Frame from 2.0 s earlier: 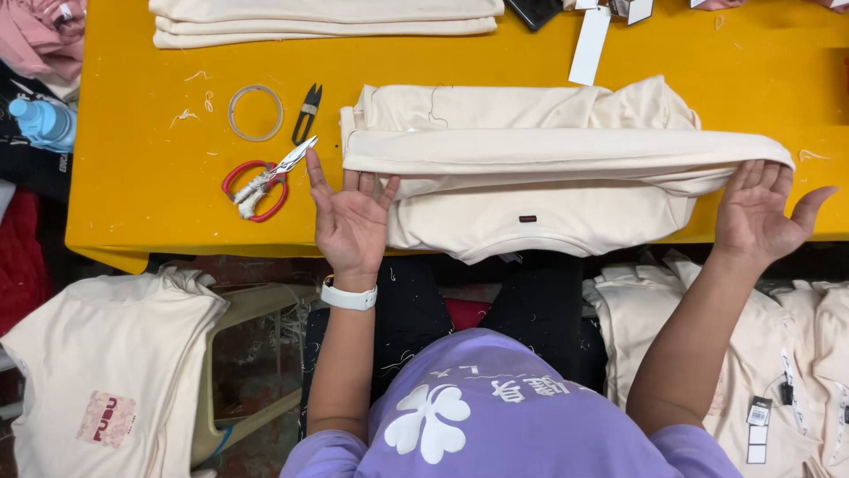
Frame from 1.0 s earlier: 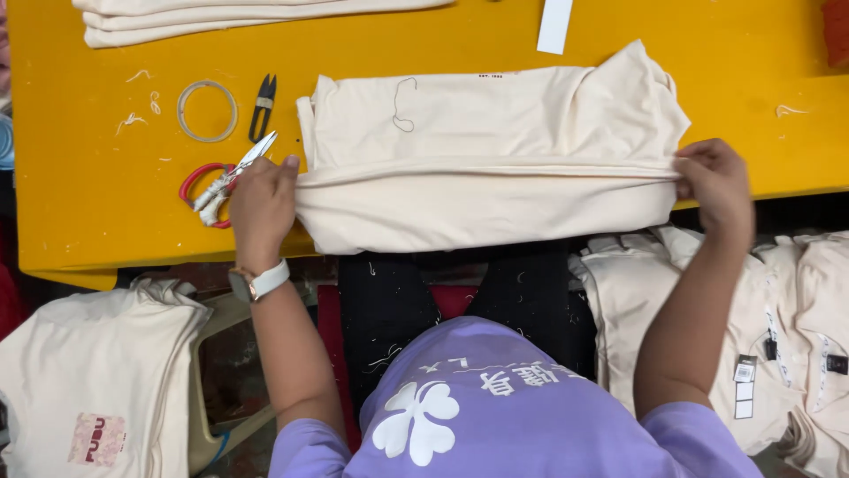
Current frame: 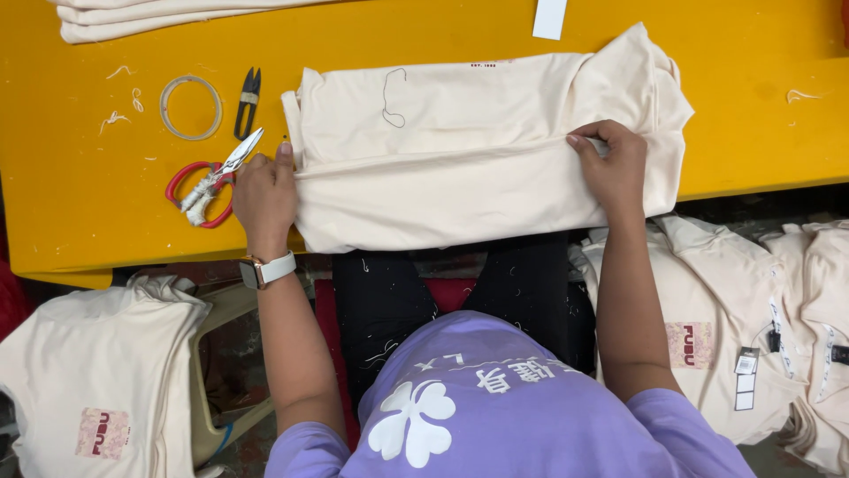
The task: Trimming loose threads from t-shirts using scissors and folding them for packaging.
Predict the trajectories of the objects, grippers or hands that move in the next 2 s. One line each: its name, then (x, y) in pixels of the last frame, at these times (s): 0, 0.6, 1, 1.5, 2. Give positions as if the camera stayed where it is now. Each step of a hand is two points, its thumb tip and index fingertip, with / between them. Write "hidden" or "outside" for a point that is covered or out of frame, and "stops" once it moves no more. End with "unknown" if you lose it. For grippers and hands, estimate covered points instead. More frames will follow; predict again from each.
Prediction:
left hand: (281, 142)/(291, 188) (302, 166)/(292, 195) (302, 166)/(294, 194) (290, 205)/(274, 182) (272, 211)/(260, 211)
right hand: (569, 137)/(573, 137) (544, 198)/(561, 199) (558, 195)/(566, 182) (637, 146)/(667, 150) (717, 192)/(708, 183)

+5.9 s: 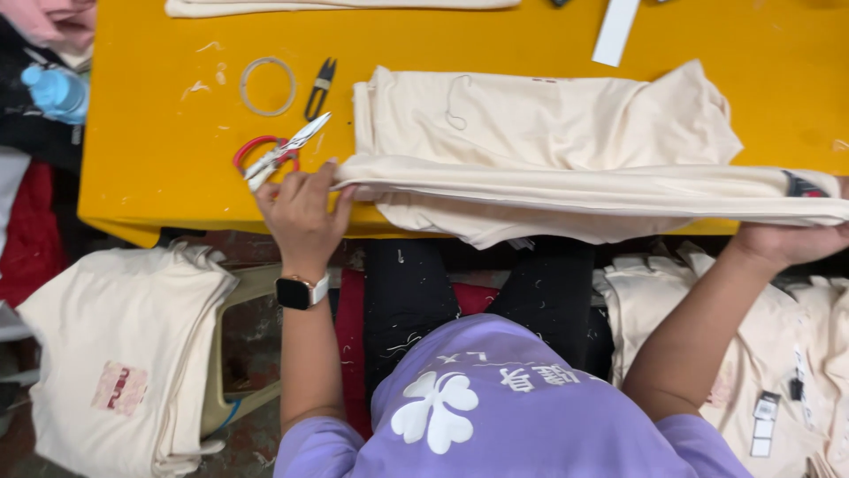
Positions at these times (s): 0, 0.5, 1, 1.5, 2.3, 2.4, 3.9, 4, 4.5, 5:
left hand: (353, 183)/(335, 163) (319, 170)/(300, 152) (439, 233)/(431, 185) (506, 257)/(502, 191) (502, 263)/(501, 197) (501, 262)/(500, 196) (516, 239)/(507, 193) stops
right hand: outside outside/(819, 223) (832, 185)/(806, 140) (797, 183)/(773, 142) (765, 182)/(813, 148) (774, 175)/(811, 147) (553, 204)/(544, 205) (561, 201)/(545, 202) (539, 217)/(543, 193) (545, 214)/(553, 179)

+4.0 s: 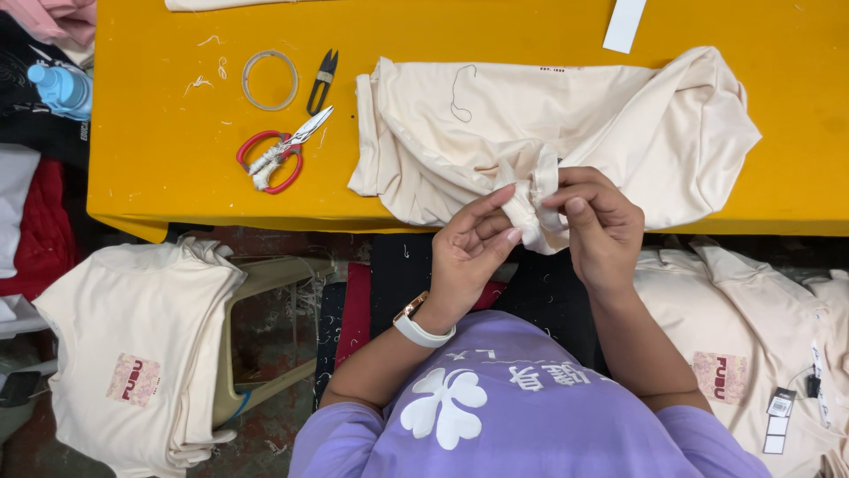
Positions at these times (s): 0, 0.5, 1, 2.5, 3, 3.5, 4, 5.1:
cream t-shirt: (556, 143) (555, 142) (554, 142) (553, 119) stops
red-handled scissors: (284, 149) (284, 149) (284, 149) (240, 146) (501, 209) (533, 209) (536, 211) (503, 215)
left hand: (518, 234)/(509, 187) (513, 233)/(505, 189) (514, 235)/(507, 189) (265, 182)/(236, 161) (489, 247)/(497, 199) (510, 246)/(524, 200) (518, 250)/(526, 214) (503, 252)/(503, 221)
right hand: (566, 194)/(550, 194) (543, 210)/(547, 185) (550, 207)/(558, 171) (593, 178)/(651, 118) (596, 181)/(626, 135) (570, 191)/(616, 147) (565, 193)/(608, 152) (565, 199)/(571, 162)

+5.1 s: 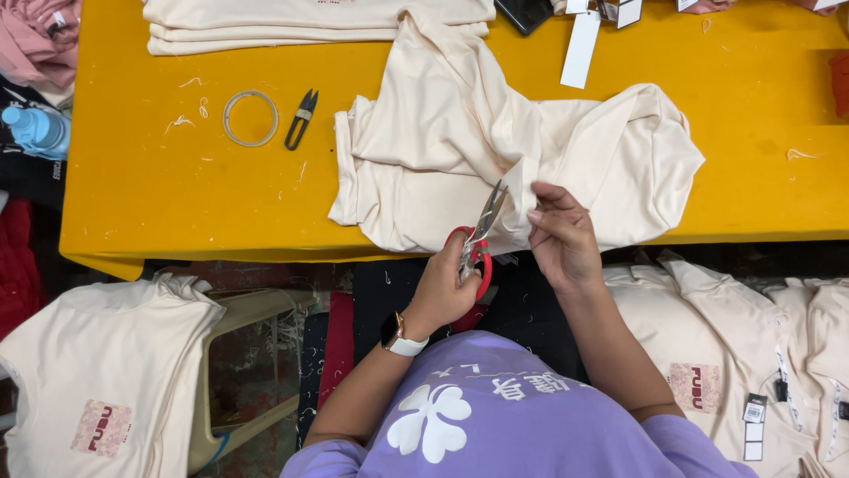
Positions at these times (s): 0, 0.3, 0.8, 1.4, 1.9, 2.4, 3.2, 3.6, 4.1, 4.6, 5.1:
red-handled scissors: (476, 239) (468, 243) (490, 249) (496, 249) (494, 247) (476, 235) (481, 248) (487, 243) (486, 242) (449, 221) (433, 235)
left hand: (478, 274)/(477, 245) (470, 275)/(468, 247) (479, 285)/(481, 258) (483, 283)/(489, 256) (482, 282)/(489, 247) (479, 267)/(486, 235) (470, 283)/(473, 254) (473, 278)/(479, 251) (475, 277)/(481, 250) (476, 240)/(460, 220) (463, 256)/(448, 238)
right hand: (533, 222)/(536, 188) (522, 233)/(517, 190) (529, 222)/(555, 179) (527, 222)/(555, 182) (526, 224)/(554, 182) (529, 220)/(545, 184) (519, 220)/(542, 175) (517, 222)/(542, 180) (514, 226)/(539, 181) (506, 237)/(505, 187) (507, 211)/(506, 157)

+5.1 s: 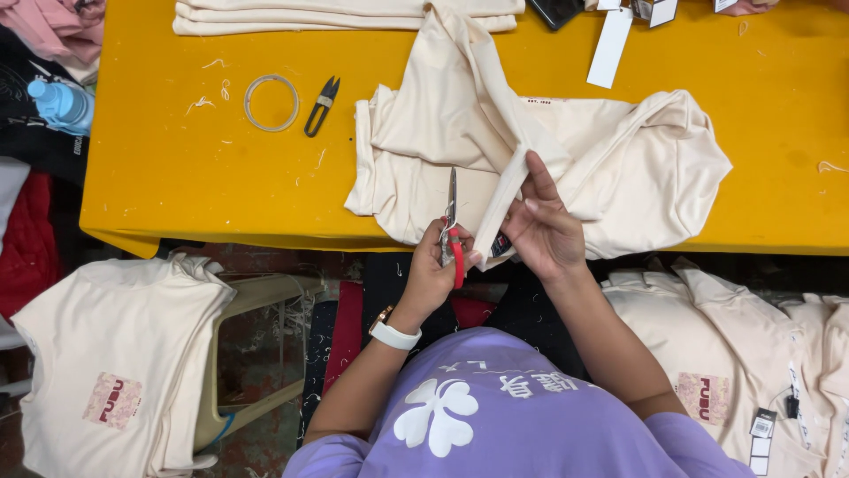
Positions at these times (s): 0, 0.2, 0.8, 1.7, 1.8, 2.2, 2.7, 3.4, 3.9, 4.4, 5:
red-handled scissors: (450, 230) (447, 230) (459, 238) (479, 253) (480, 252) (483, 252) (488, 249) (488, 246) (466, 233) (478, 235) (477, 248)
left hand: (479, 252)/(465, 234) (477, 254)/(463, 235) (471, 254)/(461, 236) (466, 282)/(466, 265) (470, 281)/(470, 263) (471, 283)/(475, 259) (476, 279)/(478, 255) (474, 279)/(479, 258) (469, 262)/(467, 232) (486, 255)/(479, 231) (468, 281)/(468, 255)
right hand: (527, 210)/(530, 155) (531, 198)/(535, 145) (486, 234)/(494, 196) (512, 228)/(539, 184) (513, 227)/(541, 184) (519, 225)/(543, 188) (514, 228)/(541, 187) (509, 231)/(536, 188) (514, 230)/(542, 178) (513, 222)/(516, 184) (505, 226)/(528, 183)

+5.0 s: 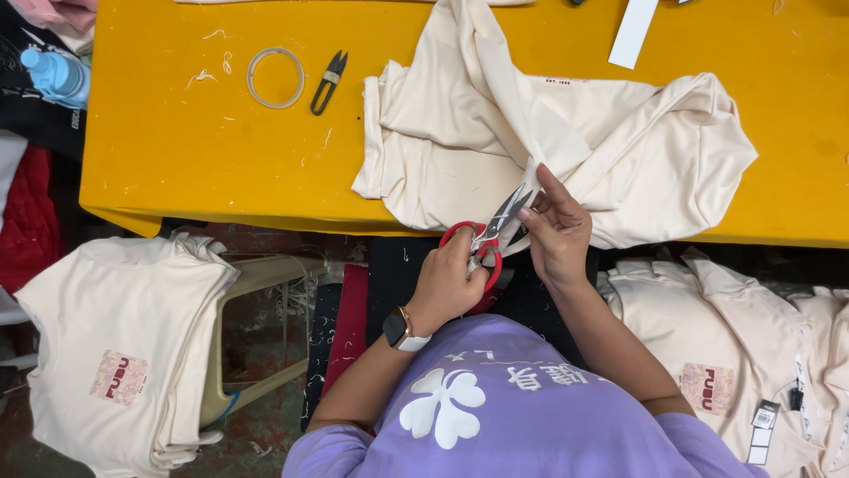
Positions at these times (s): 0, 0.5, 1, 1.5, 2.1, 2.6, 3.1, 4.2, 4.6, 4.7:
red-handled scissors: (487, 235) (490, 233) (468, 214) (455, 231) (455, 236) (466, 233) (470, 234) (480, 226) (463, 215) (459, 205)
left hand: (476, 269)/(477, 242) (478, 266)/(483, 239) (493, 231)/(477, 213) (478, 250)/(462, 231) (454, 266)/(447, 239) (459, 263)/(459, 237) (460, 267)/(461, 241) (473, 261)/(472, 231) (473, 245)/(467, 212) (483, 232)/(467, 202)
right hand: (516, 213)/(543, 169) (517, 213)/(545, 172) (507, 223)/(512, 178) (506, 192)/(512, 140) (494, 197)/(516, 148) (500, 203)/(527, 159) (505, 201)/(527, 162) (499, 214)/(526, 164) (499, 221)/(523, 169) (499, 227)/(513, 181)

